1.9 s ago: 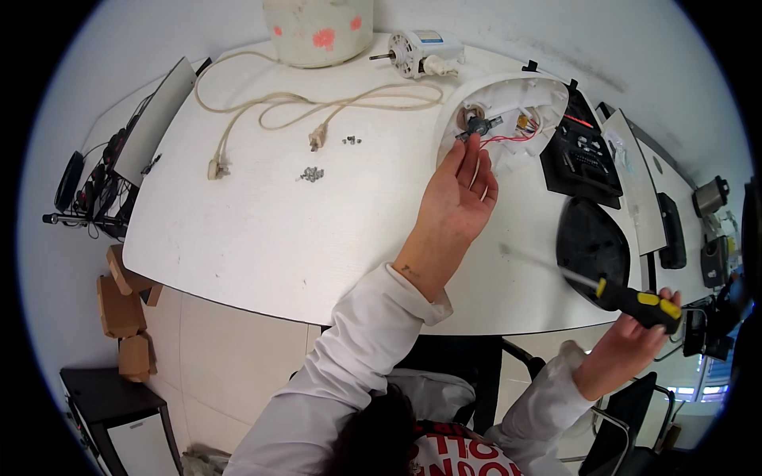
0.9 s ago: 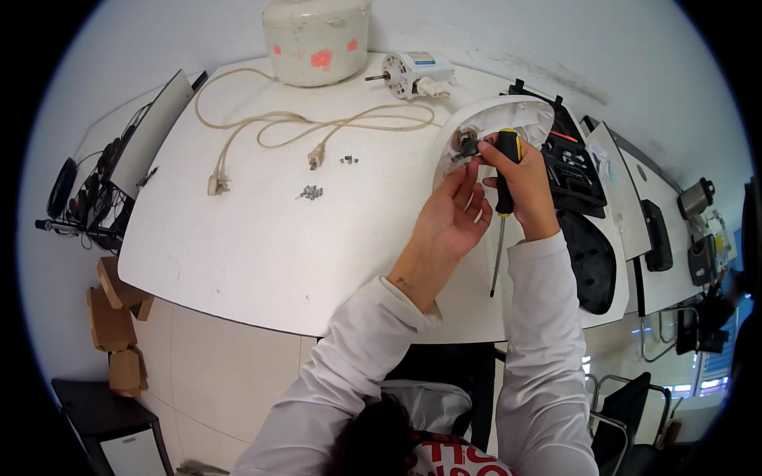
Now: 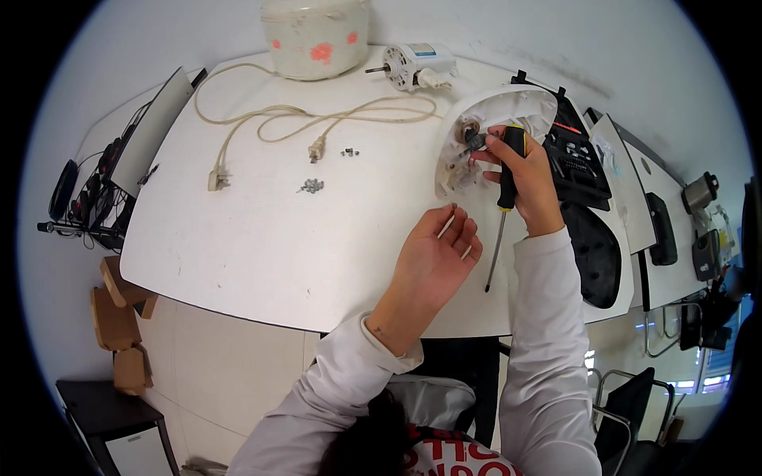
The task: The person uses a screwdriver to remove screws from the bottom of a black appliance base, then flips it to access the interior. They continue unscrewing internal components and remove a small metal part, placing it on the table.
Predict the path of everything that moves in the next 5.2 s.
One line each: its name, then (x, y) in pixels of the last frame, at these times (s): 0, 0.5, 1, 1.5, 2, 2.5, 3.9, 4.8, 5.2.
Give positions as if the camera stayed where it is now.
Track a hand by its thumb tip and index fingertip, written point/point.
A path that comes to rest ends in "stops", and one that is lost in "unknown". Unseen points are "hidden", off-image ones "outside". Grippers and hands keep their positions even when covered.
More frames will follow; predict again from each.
black and yellow screwdriver: (508, 186) (558, 219) (524, 273) (530, 308) (591, 301) (577, 299) (532, 256) (472, 258) (471, 275)
small gray metal bracket: (475, 143) (529, 173) (491, 261) (428, 270) (418, 259) (418, 259) (418, 259) (439, 248) (478, 242)
left hand: (449, 207)/(452, 210) (455, 227)/(462, 219) (474, 252)/(469, 276) (419, 279)/(402, 286) (297, 228)/(319, 211) (288, 188)/(283, 187) (401, 285)/(402, 262) (423, 261)/(428, 244) (438, 273)/(447, 261)
right hand: (491, 136)/(491, 132) (545, 170)/(543, 168) (501, 267)/(502, 262) (507, 309)/(510, 292) (580, 291)/(589, 280) (571, 296)/(578, 282) (531, 262)/(533, 245) (463, 266)/(464, 248) (465, 281)/(464, 262)

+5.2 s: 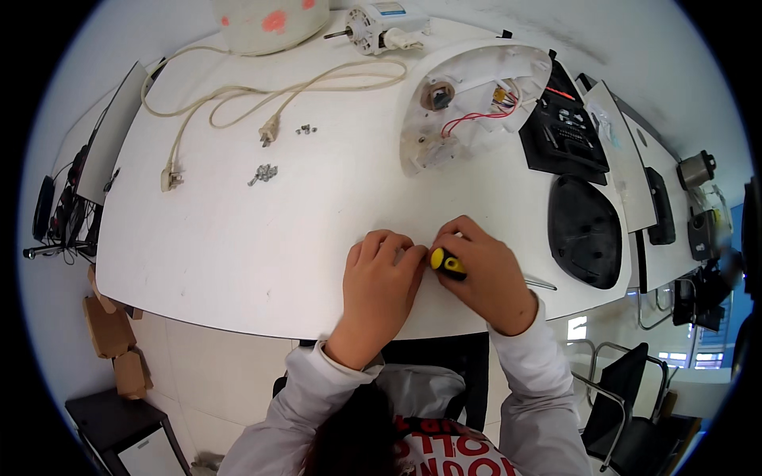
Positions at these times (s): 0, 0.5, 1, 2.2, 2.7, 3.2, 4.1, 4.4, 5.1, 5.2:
black and yellow screwdriver: (450, 265) (533, 237) (567, 137) (586, 140) (585, 140) (582, 136) (480, 127) (463, 116) (446, 115) (448, 116)
small gray metal bracket: (457, 230) (508, 221) hidden hidden hidden hidden hidden hidden hidden hidden
right hand: (444, 271)/(442, 250) (523, 240)/(525, 215) (557, 142)/(563, 134) (571, 142)/(574, 137) (569, 144)/(574, 136) (569, 140)/(573, 132) (459, 125)/(466, 95) (439, 112)/(456, 98) (422, 110)/(446, 104) (423, 109)/(447, 103)

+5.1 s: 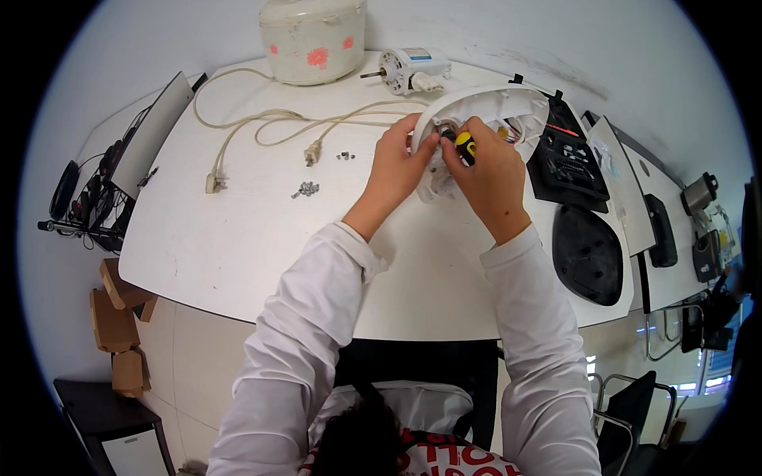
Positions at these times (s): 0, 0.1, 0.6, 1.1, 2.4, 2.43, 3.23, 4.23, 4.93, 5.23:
black and yellow screwdriver: (467, 149) (468, 150) (526, 158) (587, 253) (494, 261) (494, 260) (478, 269) (481, 270) (476, 277) (459, 283)
white plastic appliance housing: (481, 134) (481, 134) (482, 138) (461, 136) (441, 141) (445, 141) hidden (448, 142) stops
left hand: (437, 136)/(434, 121) (437, 136)/(435, 123) (439, 136)/(436, 116) (403, 119)/(399, 109) (367, 138)/(383, 128) (371, 140)/(386, 129) unknown
right hand: (448, 144)/(466, 140) (448, 144)/(467, 139) (503, 162)/(515, 134) (581, 283)/(612, 244) (514, 312)/(547, 288) (513, 312)/(545, 289) (482, 322)/(516, 312) (491, 313)/(519, 315) (480, 323)/(508, 327) (457, 331)/(477, 337)

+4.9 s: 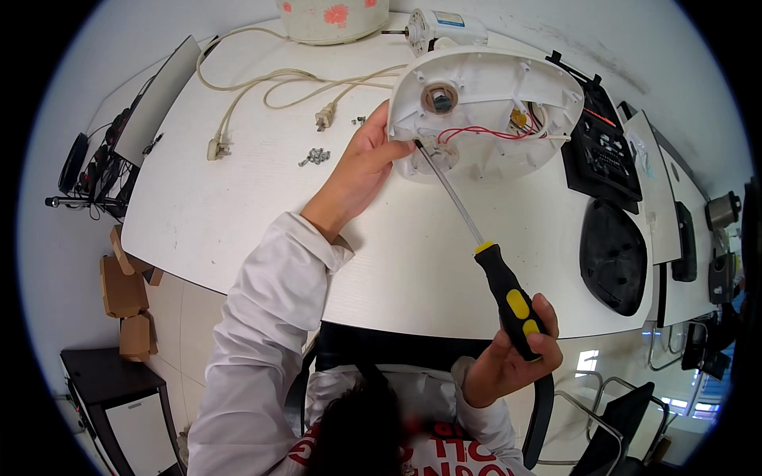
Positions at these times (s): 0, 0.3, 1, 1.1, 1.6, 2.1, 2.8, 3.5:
black and yellow screwdriver: (499, 275) (480, 280) (467, 284) (463, 285) (461, 283) (458, 288) (462, 288) (438, 285)
left hand: (415, 148)/(419, 96) (412, 147)/(417, 97) (411, 146)/(417, 97) (412, 146)/(418, 97) (399, 146)/(420, 97) (401, 145)/(423, 101) (408, 147)/(422, 101) (405, 282)/(404, 278)
right hand: (497, 327)/(527, 337) (470, 333)/(492, 346) (438, 351)/(468, 353) (432, 354)/(454, 357) (435, 347)/(441, 361) (432, 357)/(464, 353) (432, 349)/(465, 357) (435, 360)/(442, 362)

